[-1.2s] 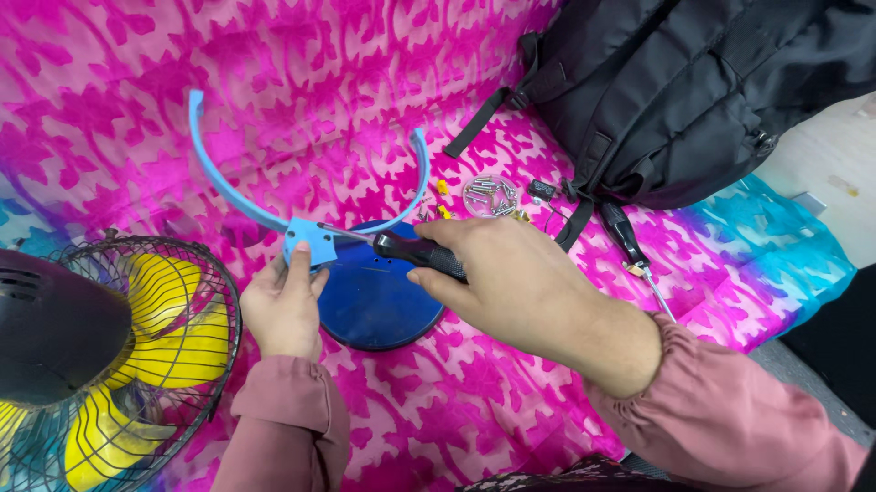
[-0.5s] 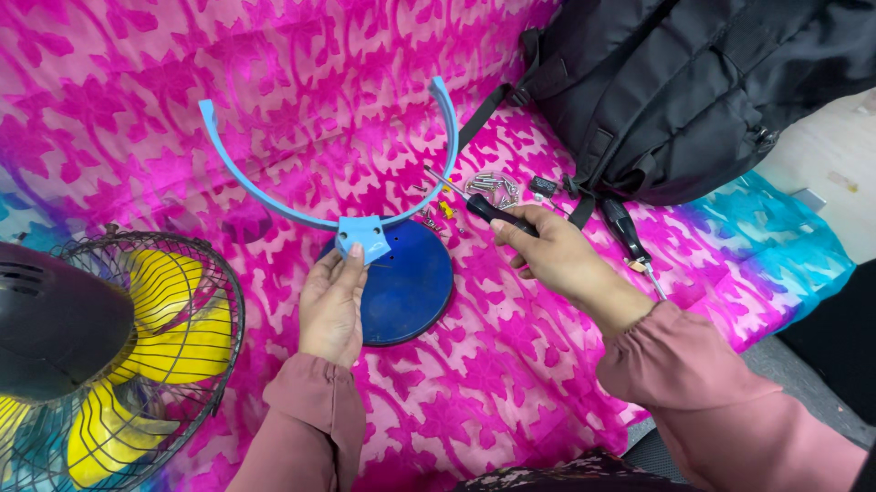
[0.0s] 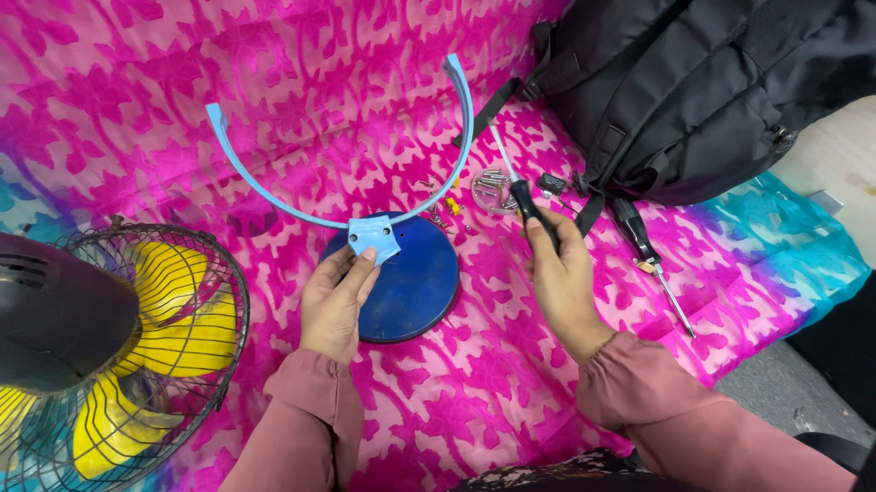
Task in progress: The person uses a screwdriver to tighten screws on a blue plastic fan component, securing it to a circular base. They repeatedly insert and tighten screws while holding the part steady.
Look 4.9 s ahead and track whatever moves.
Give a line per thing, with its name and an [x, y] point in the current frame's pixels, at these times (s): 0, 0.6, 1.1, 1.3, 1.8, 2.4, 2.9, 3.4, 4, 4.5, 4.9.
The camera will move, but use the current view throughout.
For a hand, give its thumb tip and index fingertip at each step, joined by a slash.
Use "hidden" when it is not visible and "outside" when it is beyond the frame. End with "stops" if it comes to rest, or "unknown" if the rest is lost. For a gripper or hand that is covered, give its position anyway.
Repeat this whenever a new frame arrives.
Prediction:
black-handled screwdriver: [521, 193] [481, 234] [468, 230] stops
small silver screw: hidden hidden hidden hidden hidden hidden hidden hidden [468, 166] [416, 204] [398, 259]
right hand: [530, 224]/[532, 212] [489, 262]/[504, 243] [476, 205]/[465, 192] [485, 212]/[468, 200] [503, 196]/[503, 188] [497, 187]/[495, 183] [487, 184]/[483, 178] [483, 188]/[482, 184] [468, 170]/[472, 161] [416, 212]/[411, 196] [402, 263]/[394, 249]

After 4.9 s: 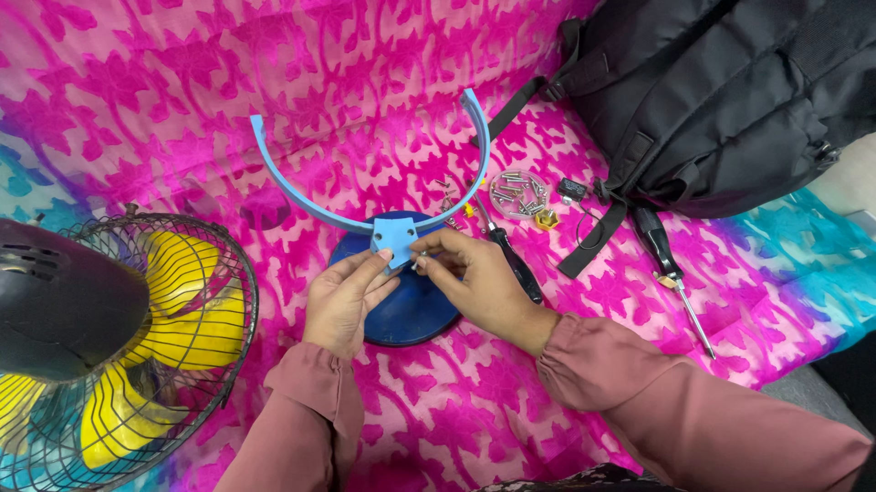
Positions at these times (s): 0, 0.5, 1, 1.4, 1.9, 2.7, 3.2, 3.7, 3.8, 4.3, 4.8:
small silver screw: [415, 258] [394, 252] [395, 246] [398, 248] [393, 252] [395, 247] [407, 231] [424, 218] [429, 226] hidden hidden
right hand: [419, 262]/[412, 248] [399, 257]/[391, 244] [404, 248]/[397, 236] [406, 251]/[403, 240] [401, 256]/[398, 245] [401, 244]/[408, 236] [414, 224]/[409, 206] [434, 221]/[420, 219] [438, 216]/[423, 222] [471, 220]/[450, 242] [462, 230]/[468, 240]

